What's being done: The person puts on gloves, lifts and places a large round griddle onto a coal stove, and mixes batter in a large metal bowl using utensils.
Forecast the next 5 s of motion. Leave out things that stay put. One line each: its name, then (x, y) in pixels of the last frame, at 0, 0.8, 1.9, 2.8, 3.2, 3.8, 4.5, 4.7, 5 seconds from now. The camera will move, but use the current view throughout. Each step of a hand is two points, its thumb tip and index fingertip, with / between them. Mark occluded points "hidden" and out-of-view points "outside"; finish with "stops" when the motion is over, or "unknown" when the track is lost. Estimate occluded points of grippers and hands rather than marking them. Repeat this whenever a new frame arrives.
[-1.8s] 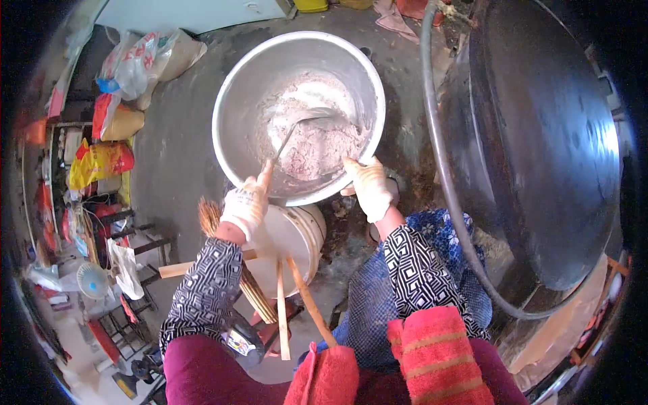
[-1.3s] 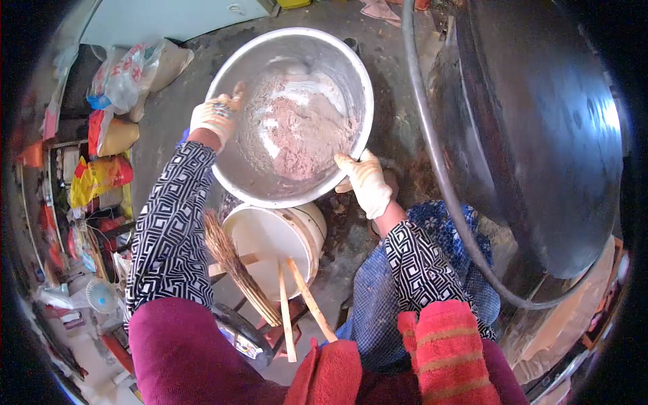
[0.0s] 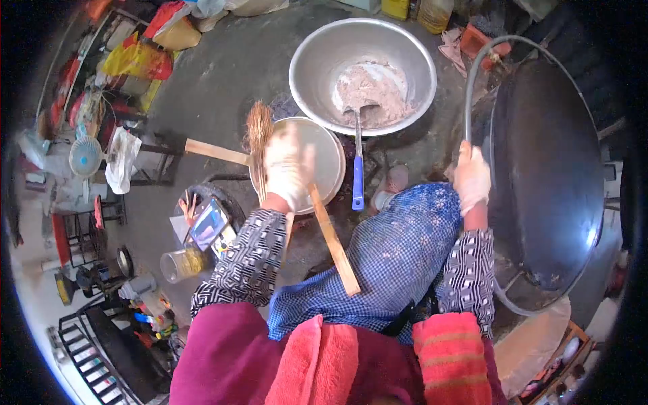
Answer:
straw bundle brush: (259, 157) (266, 189) (330, 47) (304, 58) (321, 95) (326, 123) (315, 71) (356, 76) (344, 78)
left hand: (310, 151)/(295, 129) (279, 174)/(265, 150) (345, 56)/(346, 38) (312, 77)/(314, 73) (323, 105)/(330, 106) (350, 115)/(344, 100) (325, 79)/(322, 61) (355, 77)/(367, 62) (346, 78)/(356, 64)
right hand: (460, 157)/(466, 152) (393, 150)/(393, 152) (390, 131)/(390, 126) (395, 117)/(407, 120) (397, 114)/(410, 121) (392, 118)/(403, 122) (402, 128)/(406, 122) (399, 126)/(401, 122) (390, 124)/(399, 121)

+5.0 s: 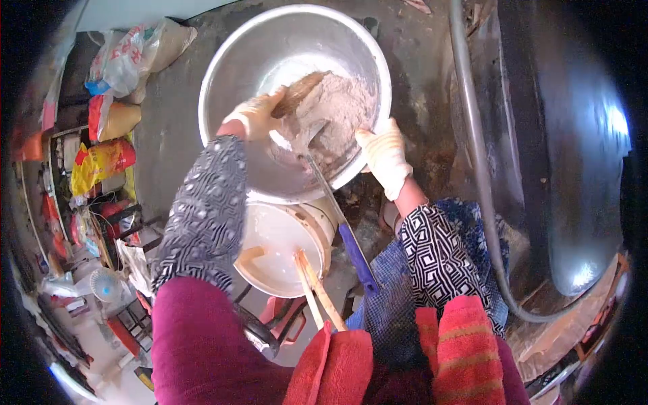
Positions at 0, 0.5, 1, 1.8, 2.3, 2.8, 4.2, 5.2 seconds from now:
blue-handled metal spatula: (335, 206) (335, 206) (335, 206) (345, 214) (316, 247) (285, 291) hidden (313, 266)
straw bundle brush: (268, 113) (197, 126) (239, 178) (309, 179) (292, 167) (254, 218) hidden (238, 218)
large round griddle with ring rail: (557, 147) (557, 147) (557, 147) (557, 147) (557, 147) (557, 147) (595, 156) (579, 131)
left hand: (269, 114)/(273, 85) (217, 138)/(235, 126) (256, 207)/(282, 175) (311, 221)/(279, 178) (280, 197)/(259, 166) (246, 254)/(215, 233) (471, 256)/(474, 233) (332, 254)/(300, 221)
right hand: (353, 144)/(364, 132) (354, 132)/(369, 126) (352, 131)/(368, 126) (345, 225)/(352, 233) (329, 261)/(334, 258) (327, 328)/(322, 317) outside (466, 365)/(458, 357)

